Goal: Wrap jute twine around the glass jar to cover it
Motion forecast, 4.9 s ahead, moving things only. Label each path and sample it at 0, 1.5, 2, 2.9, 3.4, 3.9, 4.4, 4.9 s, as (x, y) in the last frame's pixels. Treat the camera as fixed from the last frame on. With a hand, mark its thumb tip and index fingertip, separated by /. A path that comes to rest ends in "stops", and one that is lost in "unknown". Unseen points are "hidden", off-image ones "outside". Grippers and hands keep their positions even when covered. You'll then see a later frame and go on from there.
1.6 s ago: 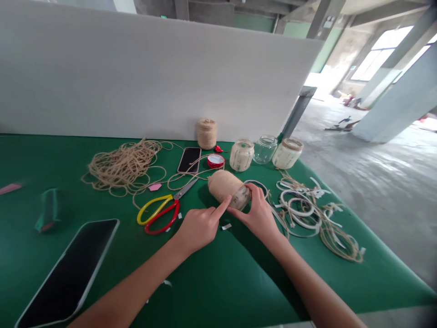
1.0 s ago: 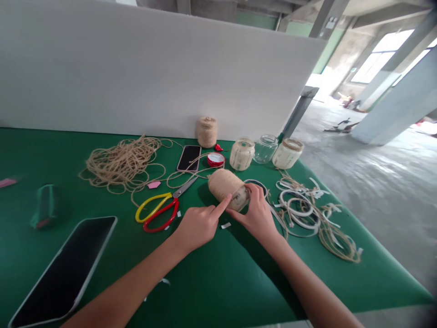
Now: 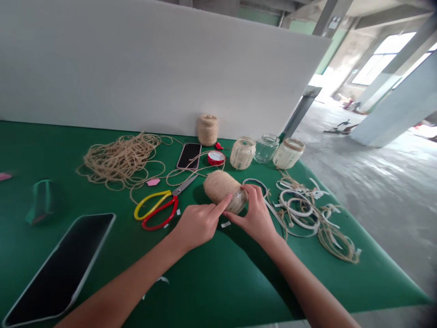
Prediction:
small white glue tube: (275, 213) (275, 213) (275, 213) (275, 213) (275, 213) (275, 213) (270, 199) (264, 186)
left hand: (216, 214)/(231, 197) (218, 215)/(225, 206) (218, 215)/(229, 203) (217, 216)/(228, 205) (218, 212)/(229, 206) (214, 214)/(229, 201) (214, 213)/(227, 202) (215, 214)/(227, 207)
right hand: (228, 211)/(240, 187) (223, 219)/(238, 194) (226, 213)/(240, 191) (229, 209)/(243, 190) (228, 210)/(243, 191) (231, 205)/(245, 190) (231, 208)/(247, 190) (260, 199)/(256, 197)

